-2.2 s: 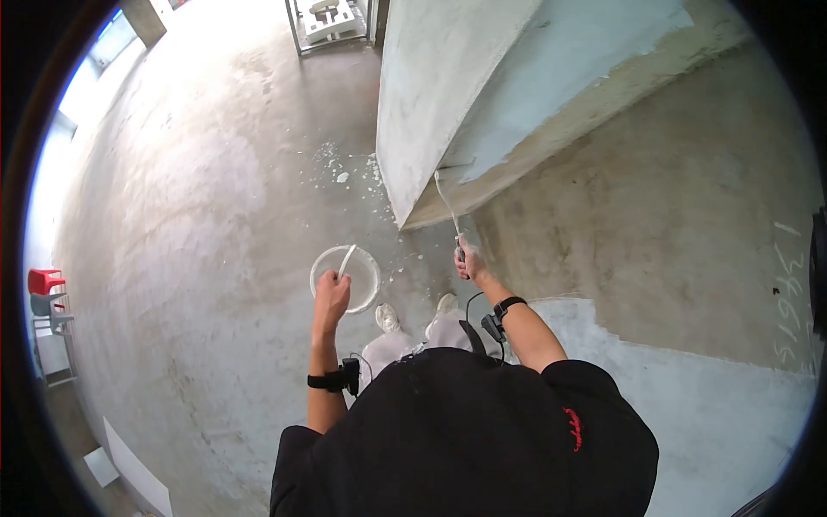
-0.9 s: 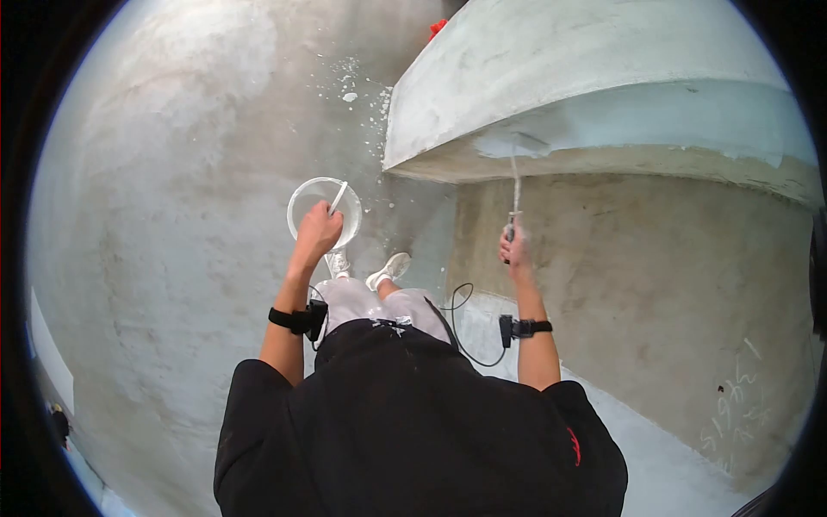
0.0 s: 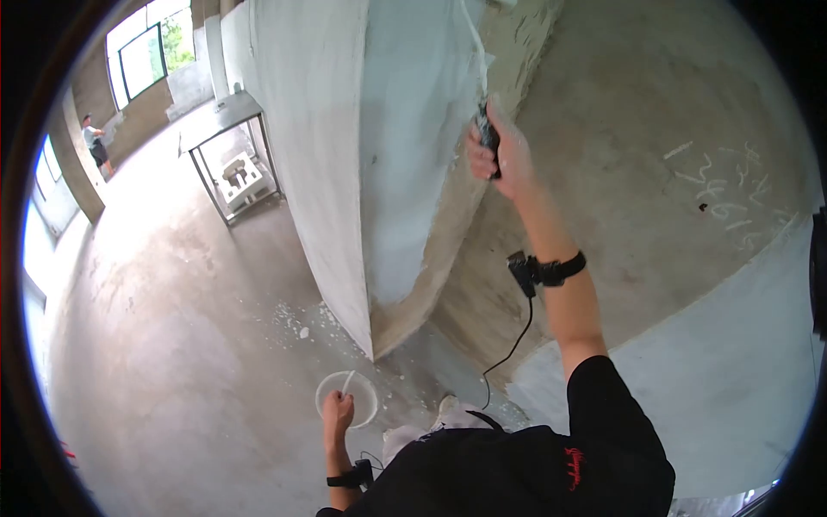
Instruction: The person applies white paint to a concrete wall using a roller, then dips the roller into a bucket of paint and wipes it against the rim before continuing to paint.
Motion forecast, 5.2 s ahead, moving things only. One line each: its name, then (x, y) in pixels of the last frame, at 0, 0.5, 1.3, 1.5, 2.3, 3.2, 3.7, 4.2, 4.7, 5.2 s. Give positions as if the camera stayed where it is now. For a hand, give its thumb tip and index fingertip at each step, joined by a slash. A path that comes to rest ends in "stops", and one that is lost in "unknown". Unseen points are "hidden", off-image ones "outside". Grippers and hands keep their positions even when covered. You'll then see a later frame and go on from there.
white paint bucket: (346, 399) (346, 400) (359, 404) (366, 402) (368, 419) (381, 412) (385, 406) (383, 402) stops
paint roller with dark handle: (481, 58) (451, 153) (452, 196) (463, 118) outside (460, 188) (502, 51) (483, 117) (463, 167) outside
left hand: (348, 396)/(345, 401) (347, 395)/(343, 400) (349, 386)/(352, 403) (352, 386)/(355, 398) (354, 397)/(358, 411) (370, 394)/(369, 408) (375, 391)/(374, 405) (373, 385)/(373, 401) (370, 379)/(373, 394) (373, 379)/(372, 392)
right hand: (494, 102)/(481, 142) (470, 197)/(462, 230) (468, 242)/(469, 266) (480, 180)/(478, 195) outside (489, 236)/(483, 234) (513, 110)/(501, 126) (499, 170)/(490, 177) (481, 225)/(479, 223) (522, 50)/(514, 59)

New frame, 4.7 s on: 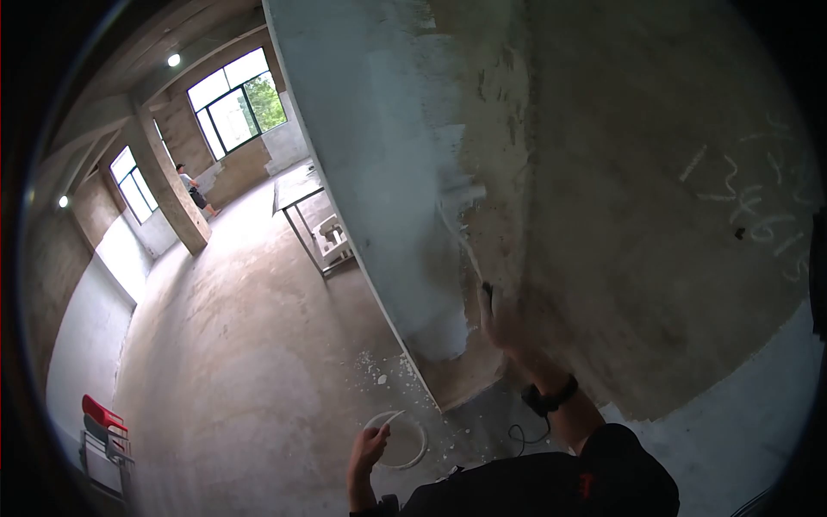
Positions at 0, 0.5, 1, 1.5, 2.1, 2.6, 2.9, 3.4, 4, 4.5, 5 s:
white paint bucket: (395, 439) (395, 443) (397, 439) (399, 438) (400, 443) (403, 443) (410, 443) (409, 440) (380, 460) (362, 463) (369, 460)
paint roller with dark handle: (464, 242) (444, 62) (458, 185) (470, 267) (420, 91) (436, 127) (466, 246) (462, 323) (435, 292) (441, 371) (438, 380)
left hand: (386, 425)/(389, 439) (389, 426)/(389, 437) (391, 424)/(392, 436) (395, 425)/(394, 437) (395, 429)/(394, 439) (399, 430)/(397, 440) (403, 429)/(402, 440) (396, 429)/(399, 440) (381, 446)/(379, 460) (362, 454)/(363, 467) (357, 457)/(362, 470)
right hand: (481, 298)/(486, 295) (460, 120)/(471, 127) (476, 238)/(481, 244) (489, 312)/(493, 312) (443, 152)/(454, 155) (461, 185)/(472, 196) (486, 288)/(495, 291) (483, 356)/(488, 361) (435, 314)/(438, 332) (446, 393)/(450, 402) (445, 401)/(450, 401)

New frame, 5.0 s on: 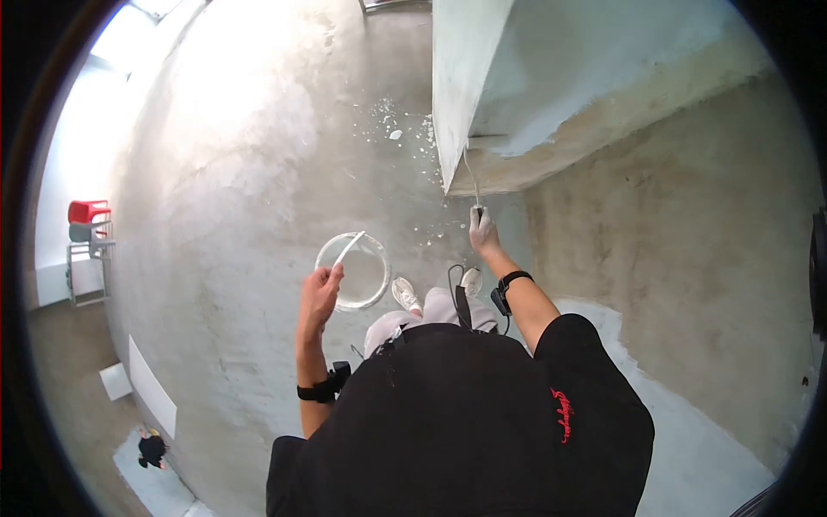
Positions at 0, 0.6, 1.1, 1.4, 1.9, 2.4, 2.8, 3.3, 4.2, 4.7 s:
white paint bucket: (353, 270) (369, 264) (374, 263) (377, 262) (381, 262) (380, 263) (380, 265) (379, 270) (371, 270) (365, 270)
paint roller with dark handle: (474, 177) (463, 157) (463, 164) (464, 182) (468, 188) (469, 185) (471, 196) (475, 179) (473, 177) (478, 167)
left hand: (339, 265)/(340, 280) (354, 260)/(354, 276) (357, 261)/(355, 276) (358, 260)/(355, 275) (363, 260)/(357, 275) (362, 262)/(356, 276) (362, 265)/(357, 278) (363, 269)/(358, 283) (356, 272)/(356, 288) (353, 270)/(352, 288)
right hand: (472, 209)/(476, 209) (470, 199)/(472, 197) (466, 210)/(473, 208) (465, 224)/(473, 227) (473, 224)/(476, 231) (474, 228)/(478, 238) (472, 226)/(476, 237) (477, 225)/(482, 235) (473, 203)/(483, 209) (485, 190)/(494, 207)

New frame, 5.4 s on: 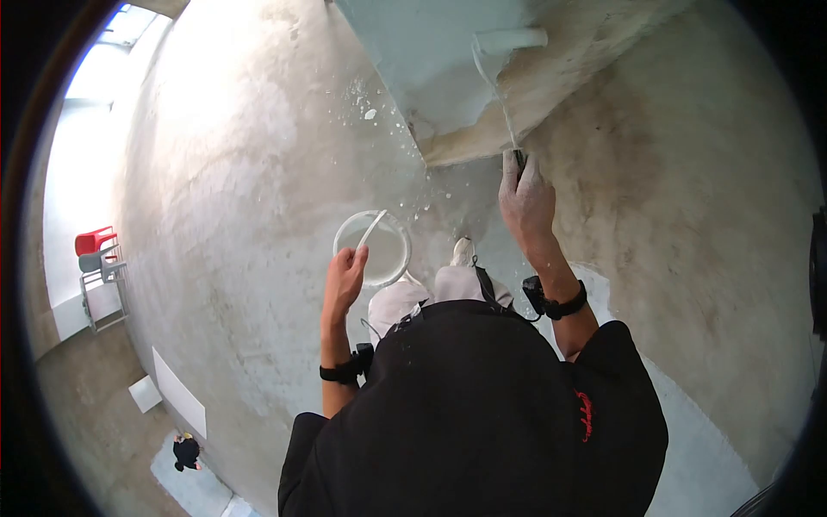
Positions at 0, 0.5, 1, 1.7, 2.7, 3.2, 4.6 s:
paint roller with dark handle: (499, 96) outside (459, 72) (429, 68) (533, 55) outside outside
left hand: (364, 247)/(359, 263) (365, 243)/(358, 259) (364, 243)/(357, 261) (363, 237)/(357, 251) (355, 230)/(354, 238) (354, 227)/(354, 235) (364, 222)/(361, 230)
right hand: (507, 157)/(517, 169) outside/(471, 14) (459, 121)/(459, 140) (444, 125)/(449, 149) (528, 109)/(512, 131) (617, 33)/(581, 55) (585, 19)/(553, 48)

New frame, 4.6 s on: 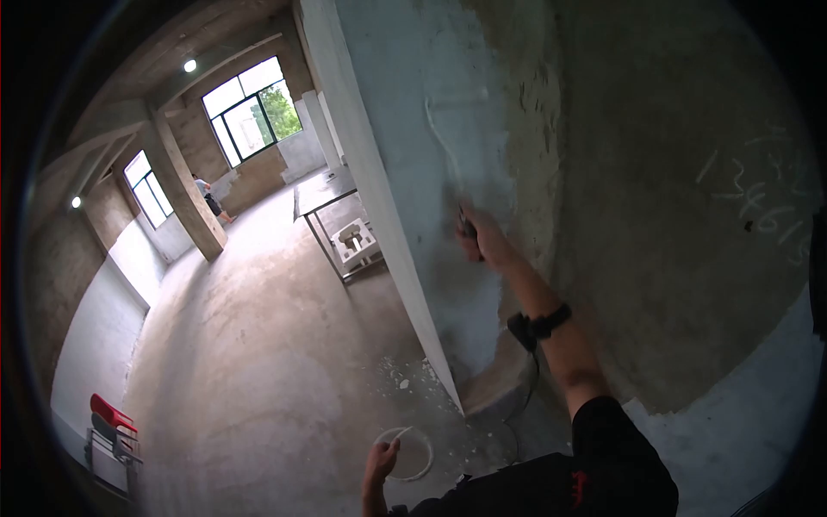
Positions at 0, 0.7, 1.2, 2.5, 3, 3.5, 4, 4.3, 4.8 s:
white paint bucket: (403, 454) (408, 454) (405, 459) (412, 452) (414, 449) (425, 449) (430, 445) (434, 445) (440, 444)
paint roller with dark handle: (451, 154) (466, 305) (411, 190) (511, 135) (505, 297) (499, 228) (490, 273) (496, 337) (506, 357)
left hand: (396, 440)/(395, 451) (401, 441)/(398, 455) (398, 447)/(396, 460) (404, 440)/(403, 452) (408, 439)/(404, 451) (414, 436)/(412, 448) (417, 436)/(416, 448) (421, 437)/(419, 449) (427, 439)/(424, 452)
right hand: (466, 201)/(464, 230) (482, 336)/(485, 360) (434, 235)/(445, 270) (521, 175)/(516, 201) (517, 323)/(519, 344) (513, 261)/(514, 289) (507, 304)/(505, 324) (511, 356)/(509, 373) (514, 372)/(518, 381)

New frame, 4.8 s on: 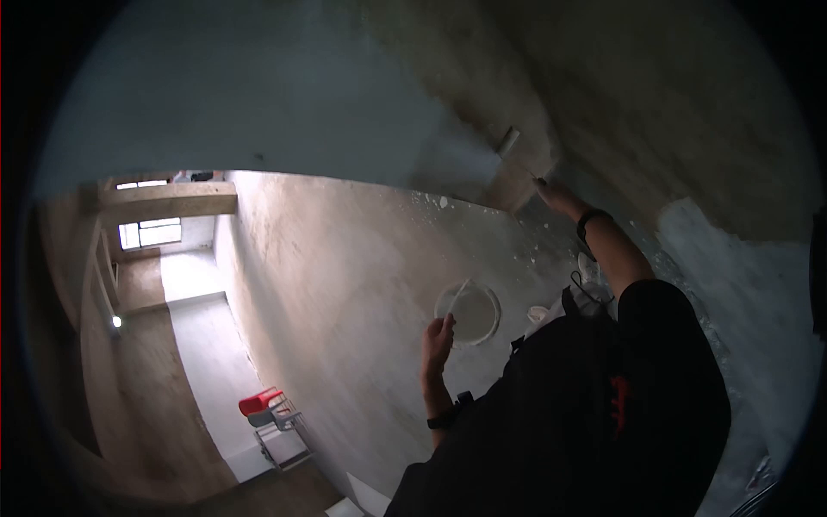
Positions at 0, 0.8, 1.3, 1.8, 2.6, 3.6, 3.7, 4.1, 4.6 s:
white paint bucket: (467, 313) (458, 322) (441, 331) stops
paint roller with dark handle: (519, 164) (552, 231) (496, 337) (470, 330) stops
left hand: (449, 315)/(455, 324) (450, 314)/(454, 328) (431, 321)/(439, 330) (429, 323)/(438, 331) (426, 324)/(437, 328) stops
right hand: (533, 182)/(545, 187) (591, 247)/(610, 244) (525, 334)/(549, 316) (491, 322)/(497, 307) (483, 321)/(488, 307) (490, 324)/(492, 310) (489, 324)/(492, 310) (491, 323)/(494, 309) (497, 325)/(502, 312)

